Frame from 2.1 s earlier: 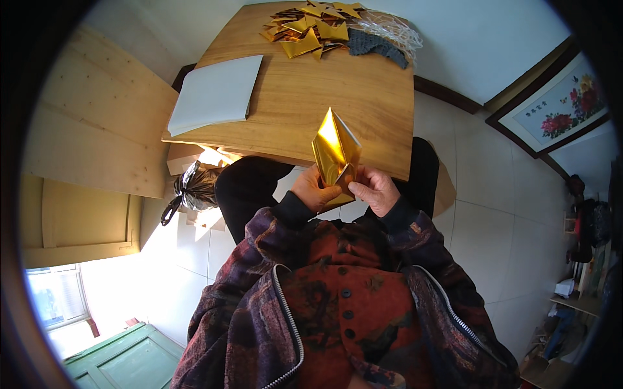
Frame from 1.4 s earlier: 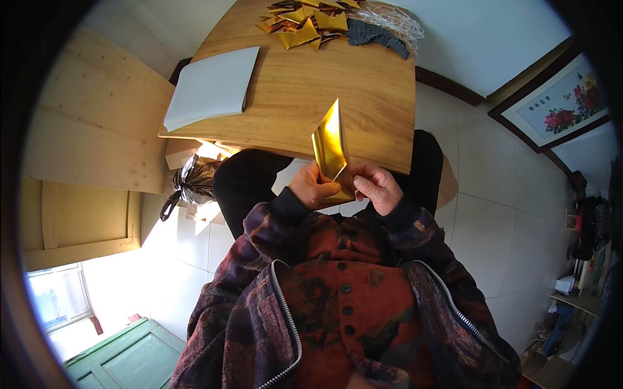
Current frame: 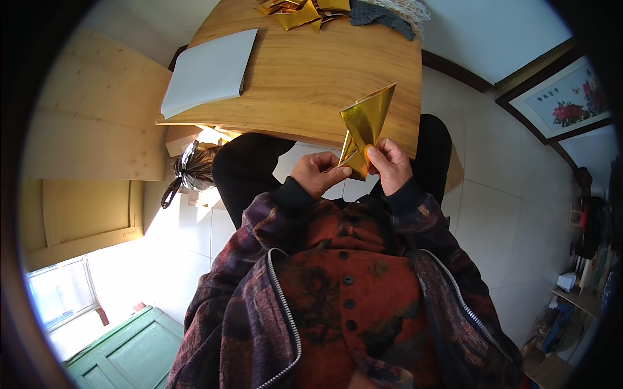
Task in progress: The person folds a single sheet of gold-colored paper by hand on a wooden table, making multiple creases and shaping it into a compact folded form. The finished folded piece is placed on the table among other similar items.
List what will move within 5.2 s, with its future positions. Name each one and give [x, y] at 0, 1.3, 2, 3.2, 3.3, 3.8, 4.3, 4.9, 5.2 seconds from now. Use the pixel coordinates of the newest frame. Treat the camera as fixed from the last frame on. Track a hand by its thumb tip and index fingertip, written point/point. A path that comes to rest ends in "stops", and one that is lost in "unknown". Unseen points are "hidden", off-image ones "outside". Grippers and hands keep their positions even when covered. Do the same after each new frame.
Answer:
left hand: [347, 172]/[342, 174] [349, 166]/[349, 164] [342, 100]/[347, 91] [349, 145]/[357, 100] [349, 143]/[357, 100] [341, 126]/[353, 100] [340, 128]/[352, 100] [340, 128]/[357, 111] [341, 128]/[358, 111]
right hand: [369, 146]/[369, 156] [360, 149]/[366, 157] [363, 112]/[362, 109] [364, 128]/[361, 97] [367, 123]/[364, 97] [365, 126]/[374, 125] stops

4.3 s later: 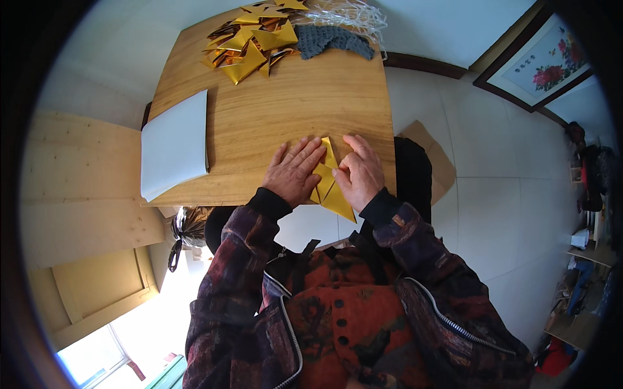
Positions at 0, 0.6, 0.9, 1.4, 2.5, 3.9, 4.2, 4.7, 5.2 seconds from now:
left hand: [315, 179]/[321, 147] [316, 180]/[328, 157] [316, 179]/[329, 157] [318, 174]/[329, 153] [326, 198]/[332, 155] [327, 197]/[332, 159] [326, 197]/[332, 158] [324, 196]/[330, 157] [320, 188]/[328, 156]
right hand: [336, 171]/[345, 170] [340, 169]/[345, 167] [340, 168]/[345, 166] [339, 179]/[333, 153] [348, 214]/[341, 178] [334, 179]/[329, 143] [334, 179]/[328, 143] [357, 206]/[339, 187] [352, 200]/[336, 187]

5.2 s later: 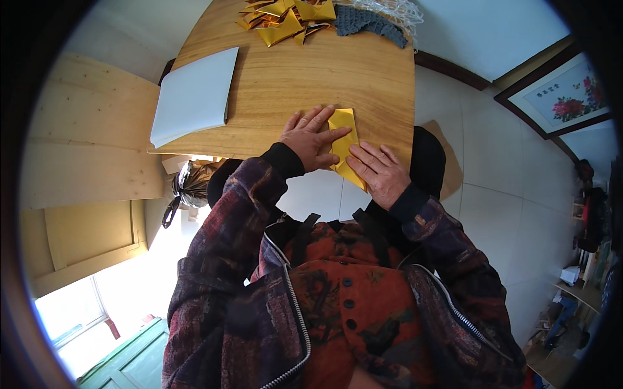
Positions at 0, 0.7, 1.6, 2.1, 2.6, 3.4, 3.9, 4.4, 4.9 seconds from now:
gold foil paper: [345, 146] [343, 135] stops
right hand: [364, 176]/[351, 160] [361, 157]/[360, 154] [357, 146]/[366, 143] [357, 145]/[364, 144] [356, 140]/[362, 142] [340, 189]/[343, 149] unknown

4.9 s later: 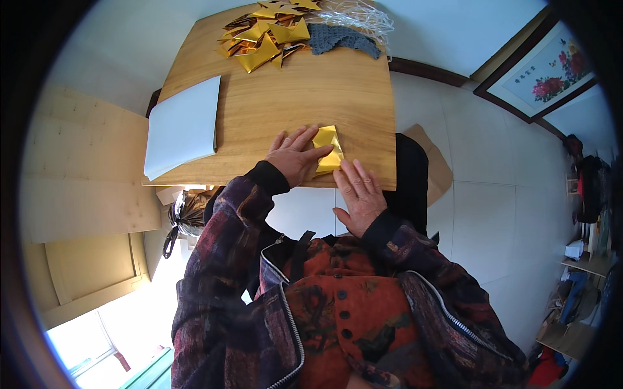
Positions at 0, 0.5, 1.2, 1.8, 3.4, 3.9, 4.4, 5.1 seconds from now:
gold foil paper: [328, 150] [326, 152] [326, 152] [330, 155] [321, 199] [328, 205] [329, 192] [319, 144]
left hand: [313, 162]/[329, 148] [310, 168]/[327, 152] [321, 172]/[334, 151] [321, 160]/[333, 141] [312, 209]/[310, 178] [315, 211]/[314, 180] [318, 197]/[313, 173] [316, 160]/[306, 136]
right hand: [337, 211]/[337, 173] [323, 209]/[319, 175] [321, 200]/[315, 177] [322, 199]/[316, 178] [346, 191]/[339, 184] [340, 195]/[344, 199] [341, 167]/[344, 169] [333, 136]/[341, 130]

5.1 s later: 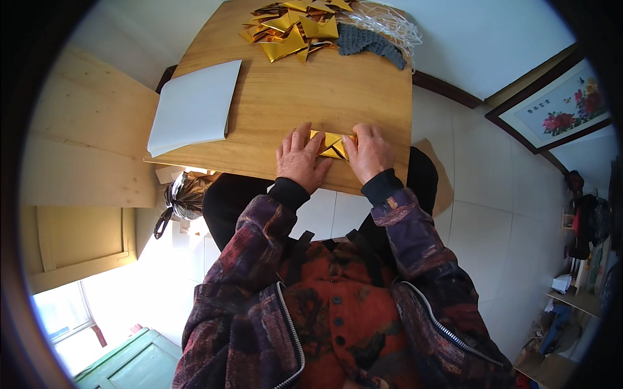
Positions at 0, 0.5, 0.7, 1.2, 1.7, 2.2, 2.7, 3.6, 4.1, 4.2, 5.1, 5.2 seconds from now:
left hand: [327, 161]/[321, 135] [335, 170]/[329, 134] [337, 172]/[330, 134] unknown
right hand: [347, 139]/[356, 134] [335, 188]/[349, 141] [331, 194]/[349, 142] [331, 198]/[349, 143] [347, 221]/[357, 169] [335, 173]/[345, 136] [336, 181]/[346, 143] [335, 181]/[347, 138] [336, 180]/[345, 139] stops

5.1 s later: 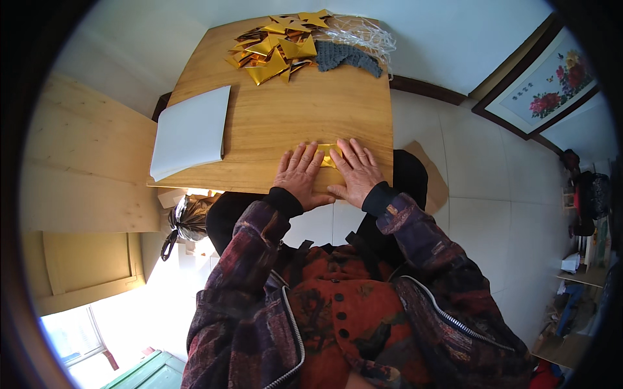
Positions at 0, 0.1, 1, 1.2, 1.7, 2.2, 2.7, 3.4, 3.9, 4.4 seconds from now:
left hand: [331, 201]/[319, 153] [330, 199]/[319, 151] [328, 202]/[321, 153] [328, 202]/[322, 154] [326, 204]/[326, 160] stops
right hand: [330, 188]/[335, 150] [331, 187]/[334, 150] [332, 197]/[339, 159] [331, 202]/[338, 162] [331, 187]/[334, 167] [331, 189]/[331, 160] [332, 193]/[333, 164] [336, 210]/[336, 169] [345, 175]/[344, 157] [337, 164]/[340, 152]

